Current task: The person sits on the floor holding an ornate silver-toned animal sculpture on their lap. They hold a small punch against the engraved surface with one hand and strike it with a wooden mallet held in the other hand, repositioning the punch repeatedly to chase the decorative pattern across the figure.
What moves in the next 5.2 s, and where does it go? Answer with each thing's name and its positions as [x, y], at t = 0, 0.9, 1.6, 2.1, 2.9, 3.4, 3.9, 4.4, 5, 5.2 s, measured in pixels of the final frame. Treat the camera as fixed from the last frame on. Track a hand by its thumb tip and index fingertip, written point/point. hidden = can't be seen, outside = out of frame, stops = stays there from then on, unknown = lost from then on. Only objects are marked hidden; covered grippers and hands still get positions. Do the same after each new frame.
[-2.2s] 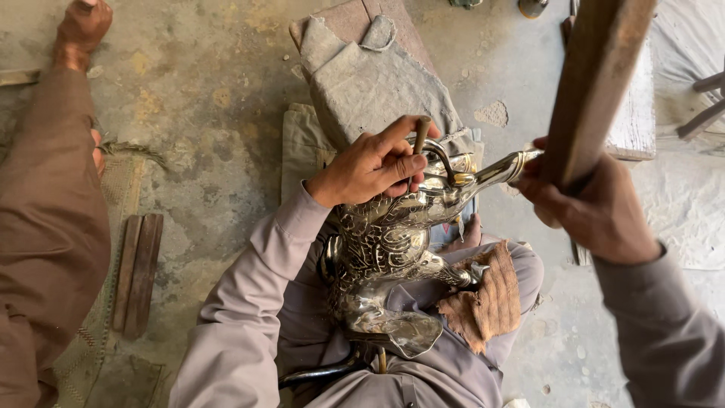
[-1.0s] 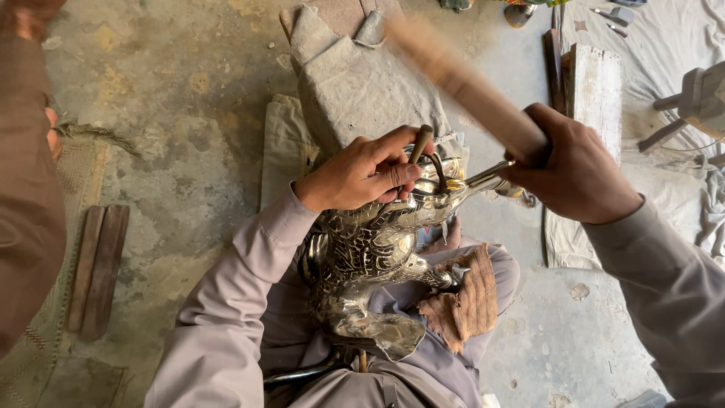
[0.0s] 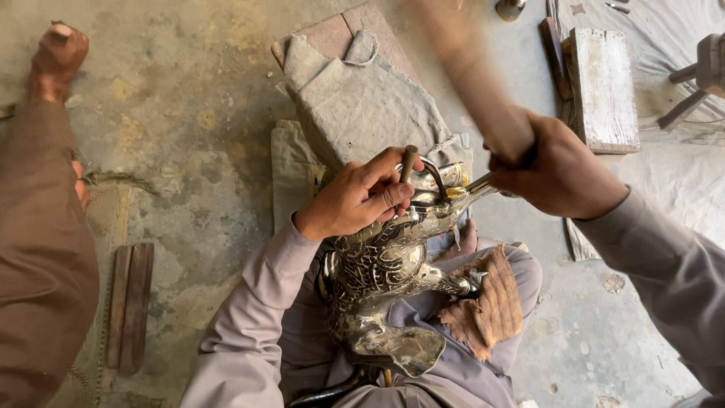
wooden mallet stick: [487, 96] [467, 114] [452, 128] [466, 115] [458, 127] [451, 145] [447, 138] [450, 141] [441, 160] [440, 171]
small metal punch: [406, 172] [398, 179] [397, 183] [396, 184] [394, 188] [393, 189] [392, 192] [392, 194] [391, 198] [390, 204]
left hand: [412, 189]/[419, 167] [406, 194]/[414, 169] [403, 199]/[413, 171] [403, 200]/[413, 171] [399, 205]/[411, 178] [397, 207]/[410, 176] [397, 209]/[408, 180] [397, 211]/[407, 180] [394, 214]/[406, 187] [397, 220]/[400, 177]
right hand: [505, 168]/[498, 140] [492, 166]/[501, 142] [488, 175]/[495, 150] [482, 180]/[494, 149] [495, 180]/[500, 163] [495, 179]/[502, 161] [494, 179]/[495, 158] [490, 185]/[492, 164] [485, 184]/[491, 155] [491, 182]/[490, 155]

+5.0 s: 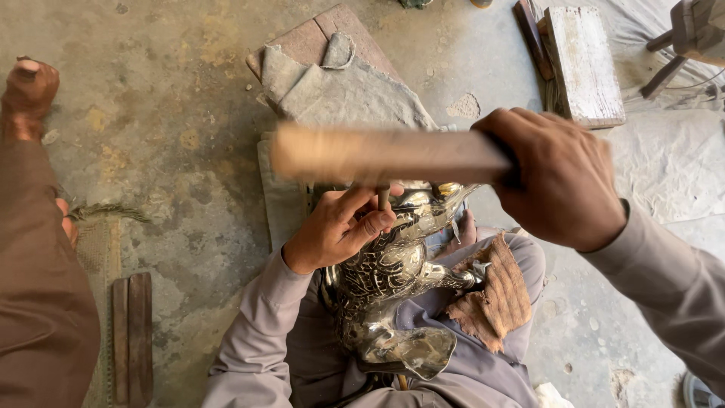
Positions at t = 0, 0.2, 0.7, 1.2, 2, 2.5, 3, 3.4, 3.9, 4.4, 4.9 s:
wooden mallet stick: [431, 156] [430, 169] [430, 172] [426, 163] [434, 158] [438, 165] [435, 187] [434, 211] [434, 208] [441, 193] [444, 214]
small metal punch: [383, 202] [383, 209] [381, 209] [381, 206] [383, 211] [383, 212] [381, 217] [381, 219] [380, 222] [380, 224] [377, 231]
left hand: [388, 218]/[397, 189] [392, 225]/[390, 179] [390, 226]/[391, 181] [388, 223]/[398, 192] [387, 227]/[394, 200] [387, 230]/[395, 202] [386, 236]/[391, 213] [388, 239]/[394, 214] [390, 241]/[394, 224] [385, 242]/[392, 217] [388, 245]/[393, 227]
right hand: [478, 177]/[481, 147] [484, 174]/[480, 147] [492, 177]/[486, 153] [489, 173]/[486, 155] [479, 190]/[486, 156] [481, 199]/[494, 168] [479, 212]/[485, 168] [487, 223]/[469, 175] [500, 225]/[484, 184] [501, 228]/[484, 189] [500, 234]/[487, 185]

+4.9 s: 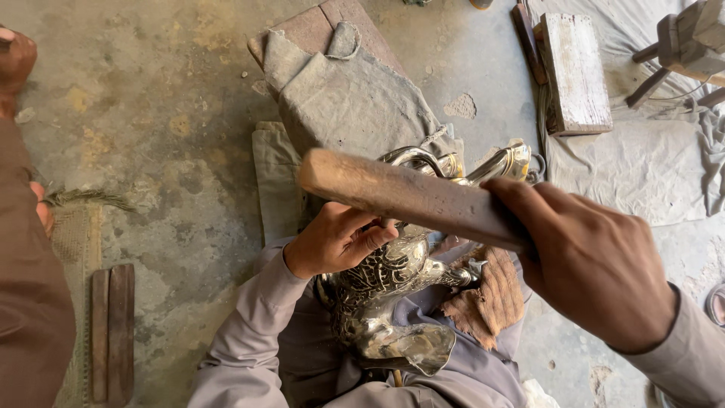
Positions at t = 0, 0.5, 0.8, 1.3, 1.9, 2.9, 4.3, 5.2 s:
wooden mallet stick: [453, 209] [450, 190] [448, 211] [441, 199] [447, 195] [563, 256] [560, 241] [539, 184]
small metal punch: [384, 223] [385, 220] [384, 222] [383, 226] [383, 227] [254, 317] [339, 212] [412, 209]
left hand: [395, 238]/[400, 220] [389, 238]/[396, 215] [391, 242]/[396, 226] [389, 243]/[387, 231] [387, 244]/[394, 222] [262, 313]/[245, 300] [365, 236]/[347, 203] [409, 227]/[414, 194]
right hand: [509, 230]/[500, 180] [499, 227]/[499, 182] [503, 220]/[492, 181] [496, 221]/[492, 175] [490, 226]/[486, 184] [532, 262]/[531, 264] [529, 258]/[533, 255] [560, 202]/[563, 165]

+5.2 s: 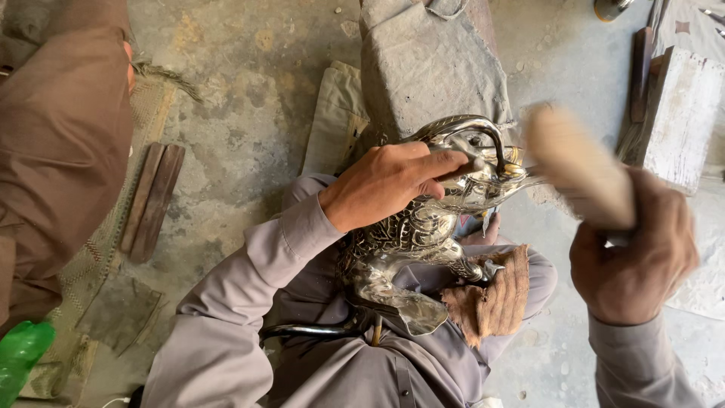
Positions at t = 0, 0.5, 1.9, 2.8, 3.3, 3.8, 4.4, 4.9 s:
wooden mallet stick: [595, 187] [648, 168] [541, 254] [556, 150] [543, 138] [593, 150] [551, 103] [519, 90]
small metal punch: [457, 171] [445, 165] [444, 203] [426, 161] [410, 161] [383, 129] [410, 153] [416, 158]
left hand: [446, 189]/[465, 156] [441, 188]/[450, 149] [436, 192]/[448, 201] [432, 187]/[428, 156] [425, 179]/[411, 157] [401, 150]/[389, 129] [417, 181]/[421, 148] [421, 181]/[414, 159]
right hand: [609, 213]/[630, 172] [612, 221]/[633, 175] [549, 283]/[574, 254] [582, 162]/[581, 133] [561, 117]/[537, 92] [599, 196]/[646, 181] [531, 167]/[576, 141] [529, 156]/[537, 119]

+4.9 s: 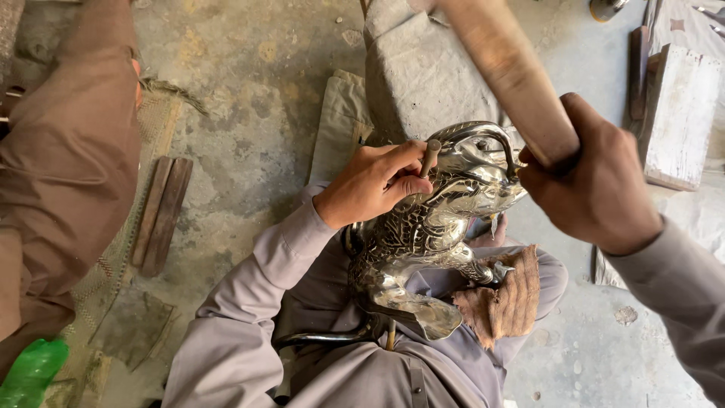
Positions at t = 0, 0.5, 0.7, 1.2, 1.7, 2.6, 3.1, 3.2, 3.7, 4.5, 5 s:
wooden mallet stick: [527, 96] [508, 121] [528, 96] [494, 152] [493, 148] [484, 103] [472, 63] [488, 108] [498, 117] [491, 83] [512, 75]
small metal punch: [427, 164] [427, 168] [426, 168] [424, 178] [425, 174] [407, 153] [405, 150] [406, 153] [411, 158] [415, 158] [418, 158]
left hand: [433, 187]/[425, 166] [432, 186]/[428, 168] [431, 189]/[427, 168] [429, 191]/[427, 172] [429, 190]/[432, 163] [419, 177]/[408, 159] [418, 175]/[404, 158] [418, 175]/[407, 158] [421, 182]/[413, 163] [422, 181]/[418, 160] [426, 184]/[421, 159]
right hand: [539, 159]/[546, 124] [541, 158]/[539, 138] [540, 158]/[539, 130] [533, 158]/[539, 134] [538, 165]/[534, 137] [517, 136]/[536, 104] [487, 103]/[506, 78] [503, 104]/[514, 89] [505, 119]/[511, 100] [497, 136]/[512, 107] [515, 144]/[528, 113]

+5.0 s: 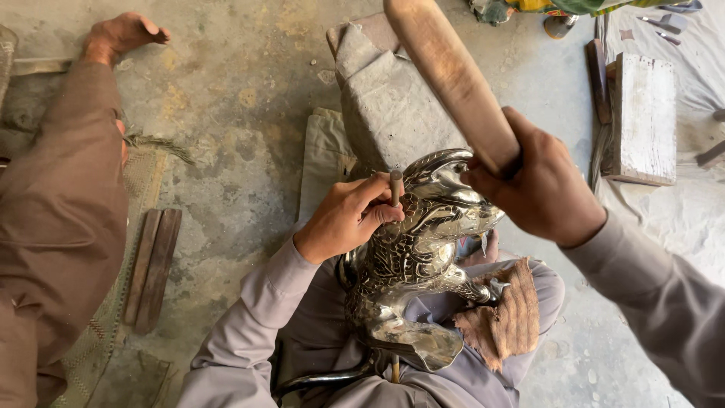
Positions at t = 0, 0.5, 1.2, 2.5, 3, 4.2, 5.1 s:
wooden mallet stick: [472, 108] [476, 115] [498, 122] [475, 156] [466, 177] [469, 154] [443, 126]
small metal punch: [395, 193] [398, 194] [401, 196] [391, 196] [396, 199] [381, 191] [381, 192]
left hand: [406, 216]/[398, 193] [406, 217]/[398, 196] [406, 214]/[401, 196] [401, 217]/[401, 189] [402, 217]/[397, 196] [394, 207]/[383, 188] [395, 209]/[384, 191]
right hand: [485, 170]/[493, 141] [494, 170]/[498, 150] [501, 175]/[502, 147] [489, 224]/[510, 155] [505, 192]/[500, 158] [484, 153]/[470, 123] [485, 162]/[474, 136]

